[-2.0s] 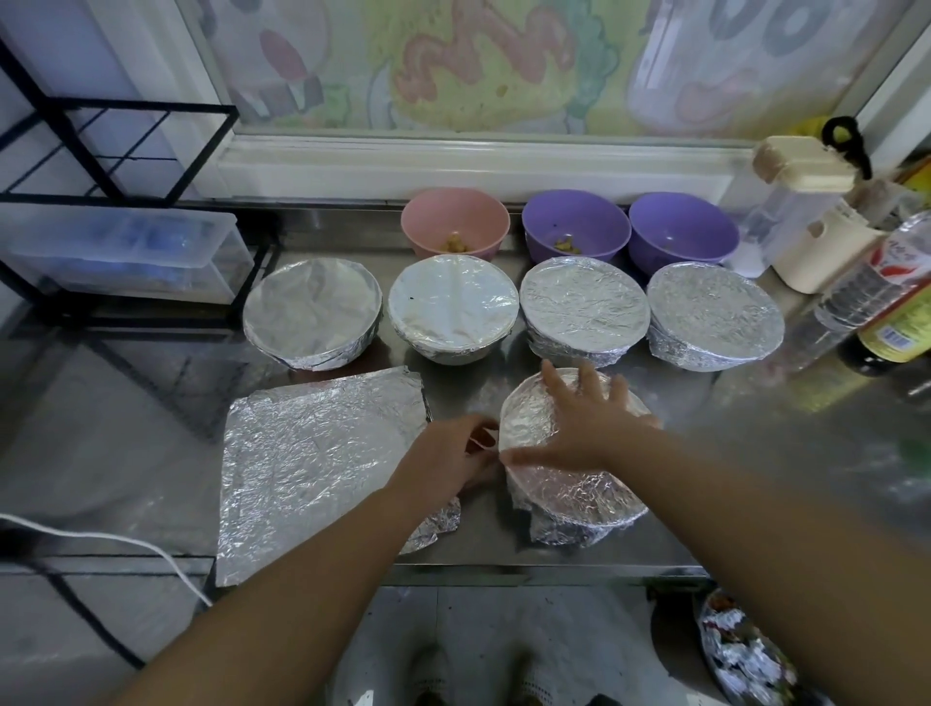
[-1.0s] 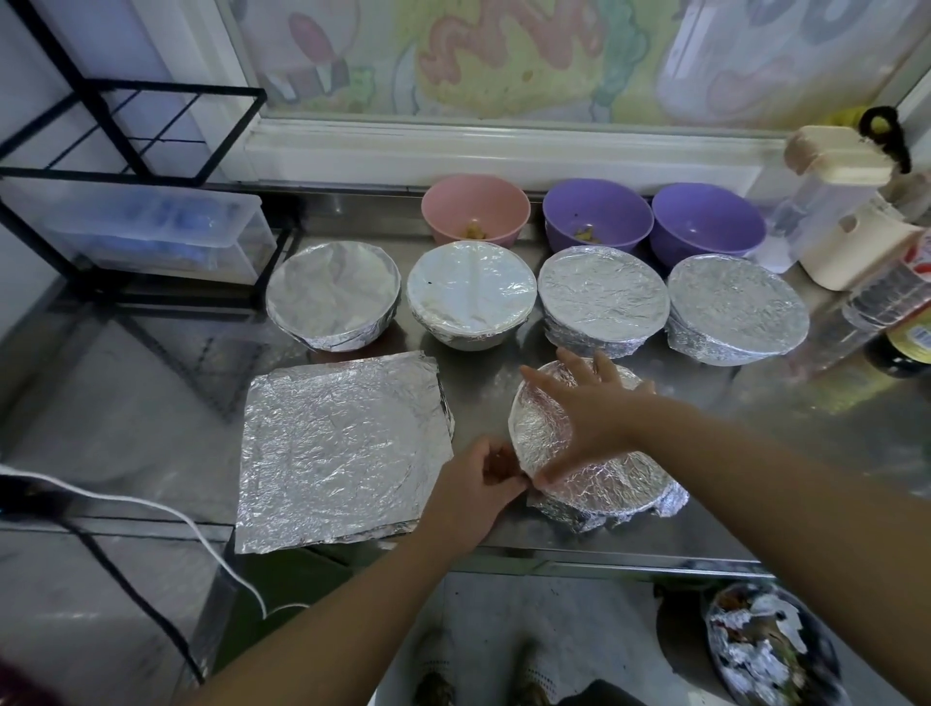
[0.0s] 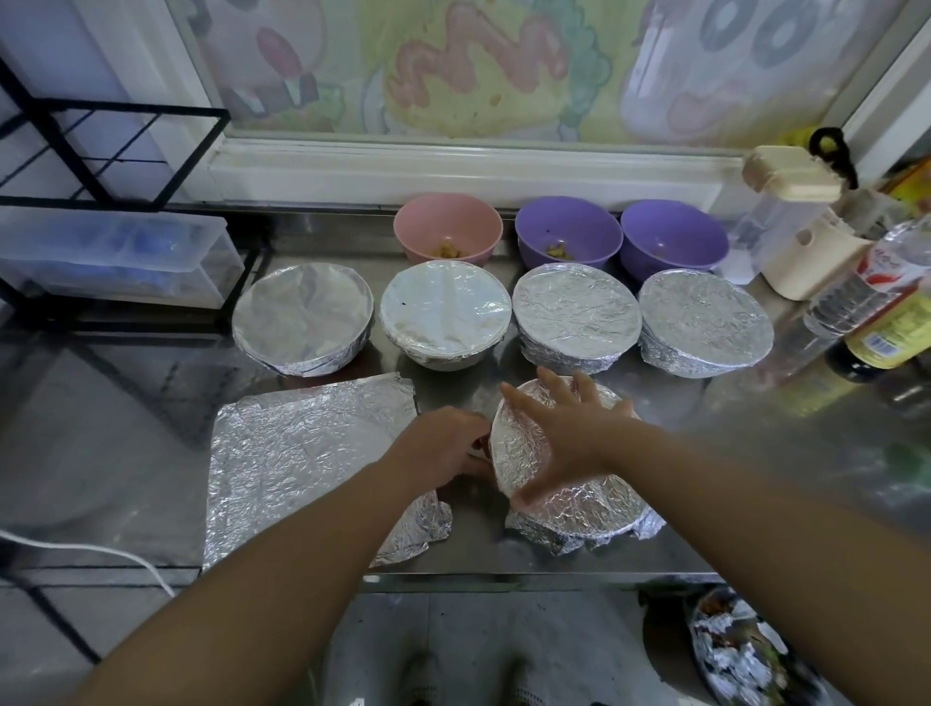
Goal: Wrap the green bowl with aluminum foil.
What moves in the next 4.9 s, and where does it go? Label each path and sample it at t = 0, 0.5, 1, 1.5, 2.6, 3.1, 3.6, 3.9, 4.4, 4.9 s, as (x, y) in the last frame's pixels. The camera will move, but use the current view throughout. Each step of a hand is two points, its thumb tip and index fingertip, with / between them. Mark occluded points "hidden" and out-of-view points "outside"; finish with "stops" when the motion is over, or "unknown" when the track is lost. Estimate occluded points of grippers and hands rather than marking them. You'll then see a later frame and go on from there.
left hand: (500, 471)/(493, 444) (477, 477)/(485, 456) (487, 473)/(496, 459) (489, 471)/(486, 460) (521, 429)/(504, 420) (489, 403)/(490, 398) (505, 508)/(496, 480) (503, 487)/(498, 478) (493, 466)/(480, 440) (473, 437)/(466, 435)
right hand: (516, 511)/(503, 382) (507, 497)/(511, 371) (513, 505)/(507, 381) (512, 503)/(509, 380) (508, 500)/(506, 377) (493, 477)/(521, 360) (501, 496)/(501, 374) (507, 499)/(503, 378) (506, 498)/(502, 378) (488, 459)/(538, 362)

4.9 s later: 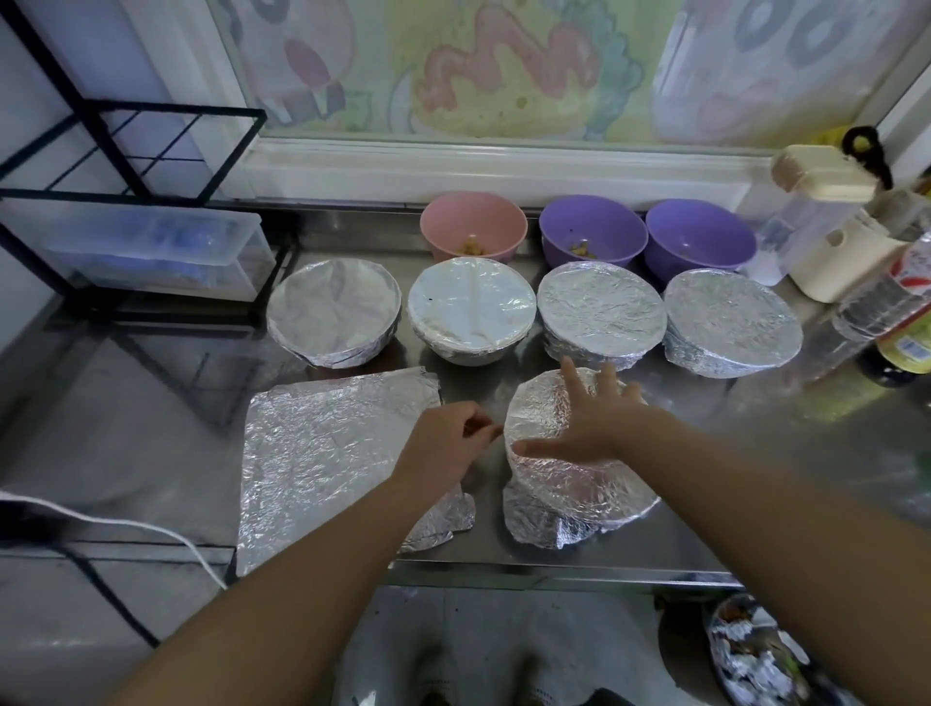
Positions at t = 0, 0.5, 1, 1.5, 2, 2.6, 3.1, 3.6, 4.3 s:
left hand: (497, 431)/(490, 429) (527, 521)/(518, 489) (531, 520)/(525, 494) (522, 494)/(509, 490) (525, 492)/(531, 486) (524, 430)/(510, 453) (503, 398)/(516, 416) (498, 459)/(518, 453) (518, 408)/(540, 429)
right hand: (514, 453)/(563, 359) (533, 505)/(511, 383) (532, 503)/(512, 382) (531, 502)/(513, 381) (529, 501)/(513, 381) (526, 500)/(512, 379) (500, 457)/(538, 360) (520, 482)/(526, 370) (510, 475)/(532, 368)

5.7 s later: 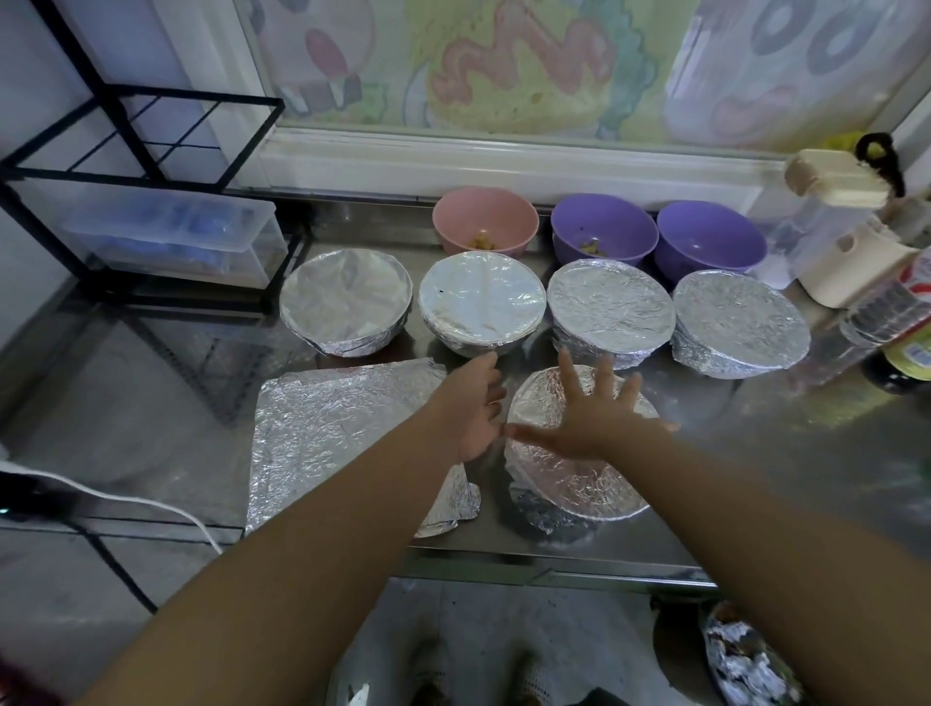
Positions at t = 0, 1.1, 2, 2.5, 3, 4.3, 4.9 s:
left hand: (500, 360)/(509, 378) (533, 489)/(519, 481) (511, 457)/(541, 468) (516, 419)/(537, 454) (526, 397)/(543, 443) (493, 453)/(504, 452) (531, 405)/(541, 426)
right hand: (502, 433)/(563, 350) (533, 489)/(524, 375) (526, 492)/(525, 371) (521, 496)/(523, 371) (521, 495)/(525, 370) (535, 482)/(535, 360) (530, 489)/(532, 366)

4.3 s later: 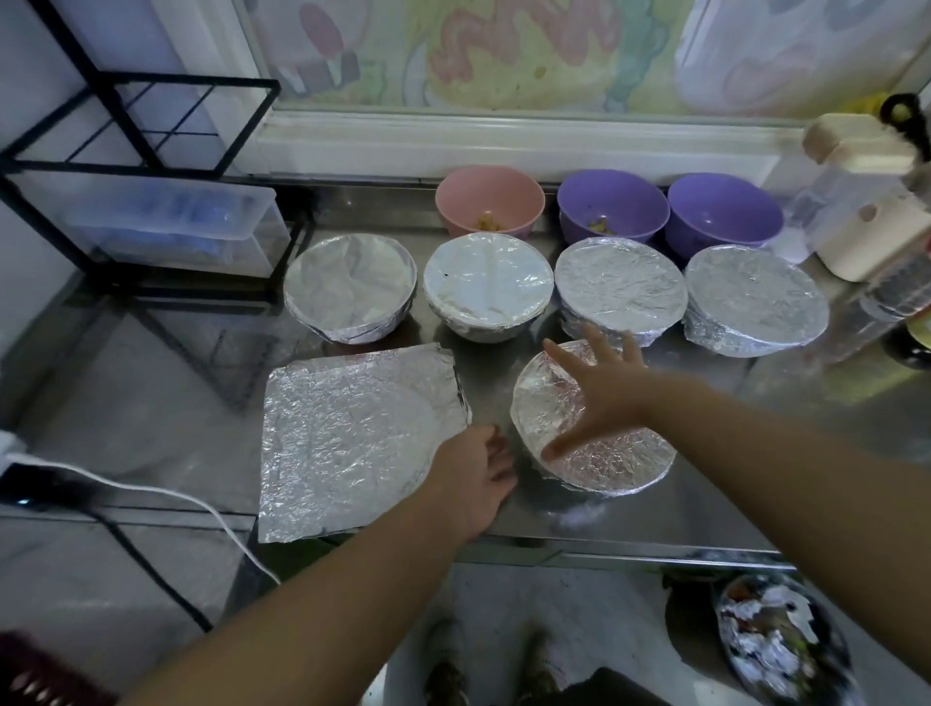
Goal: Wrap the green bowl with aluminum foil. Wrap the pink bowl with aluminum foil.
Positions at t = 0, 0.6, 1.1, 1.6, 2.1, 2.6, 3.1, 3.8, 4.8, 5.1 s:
foil-covered green bowl: (594, 418) (594, 420) (589, 419) (585, 416) (584, 416) (586, 415) (582, 411) (590, 405) (373, 158) (370, 197)
left hand: (502, 438)/(513, 436) (540, 389)/(550, 410) (523, 361)/(549, 381) (533, 489)/(529, 467) (553, 485)/(544, 487) (556, 488)/(555, 486) (529, 442)/(523, 447) (529, 444)/(541, 427) (336, 193)/(339, 196) (335, 228)/(334, 227)
right hand: (545, 466)/(544, 342) (540, 473)/(540, 349) (525, 439)/(567, 340) (544, 488)/(555, 352) (544, 490)/(557, 351) (546, 489)/(557, 352) (541, 441)/(601, 338) (629, 460)/(629, 431) (420, 186)/(415, 179) (403, 221)/(405, 224)

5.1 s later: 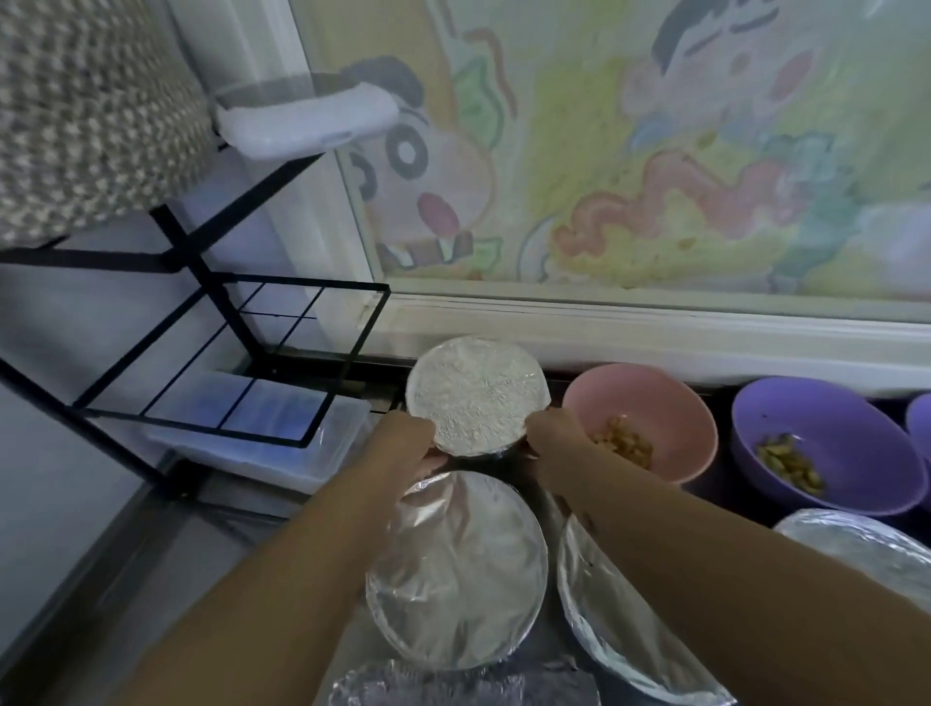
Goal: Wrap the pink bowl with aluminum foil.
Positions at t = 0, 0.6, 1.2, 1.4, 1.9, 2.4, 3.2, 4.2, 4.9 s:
foil-covered green bowl: (477, 397) (484, 413) stops
pink bowl: (640, 425) (641, 423) (637, 422) (657, 390) outside outside outside stops
aluminum foil sheet: (463, 687) (463, 687) (463, 687) (463, 687) (463, 687) (463, 687) outside (554, 645) outside
left hand: (435, 446)/(432, 433) (438, 460)/(438, 451) (447, 436)/(438, 414) (494, 458)/(505, 418) outside outside outside outside/(388, 699) outside
right hand: (519, 440)/(519, 438) (561, 432)/(568, 446) (592, 429)/(612, 453) (638, 436)/(620, 413) outside outside outside outside outside

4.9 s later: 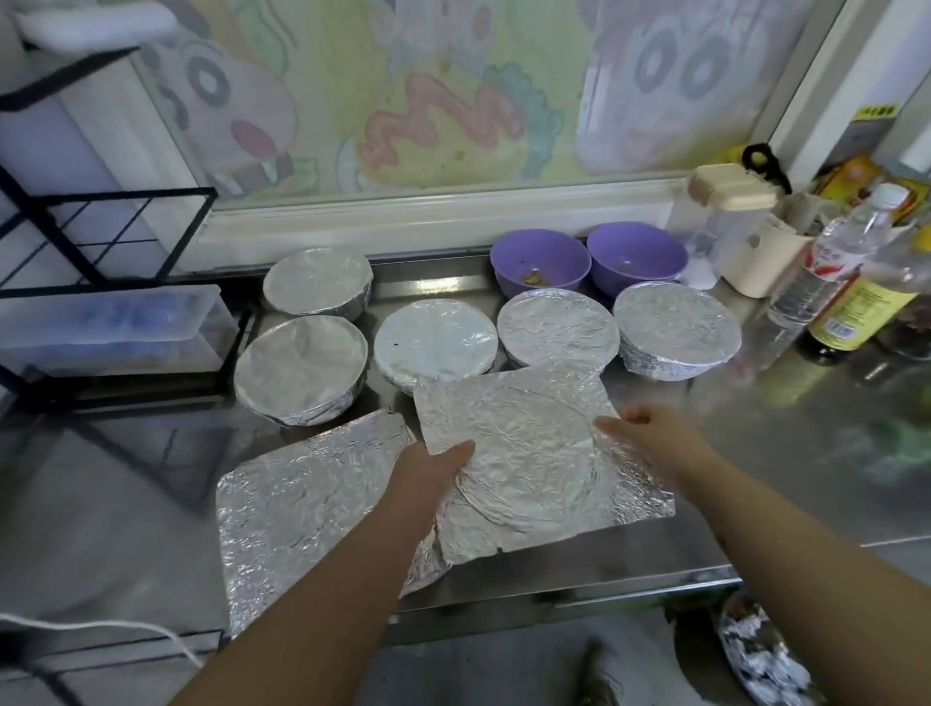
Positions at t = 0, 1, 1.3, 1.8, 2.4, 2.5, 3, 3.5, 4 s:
aluminum foil sheet: (532, 460) (523, 483) (525, 490) (524, 490) (534, 500) (535, 500) (521, 493) (515, 488) (512, 491)
left hand: (475, 448)/(468, 450) (557, 550)/(521, 422) (551, 569)/(525, 434) (554, 567)/(525, 434) (560, 568)/(525, 426) (560, 568)/(525, 426) (557, 560)/(524, 433) (558, 562)/(524, 433) (543, 529)/(500, 409)
right hand: (594, 429)/(626, 439) (534, 474)/(541, 406) (537, 452)/(548, 400) (562, 402)/(570, 447) (500, 399)/(511, 424) (497, 397)/(519, 428) (552, 431)/(541, 422) (607, 464)/(592, 444) (511, 482)/(546, 390)

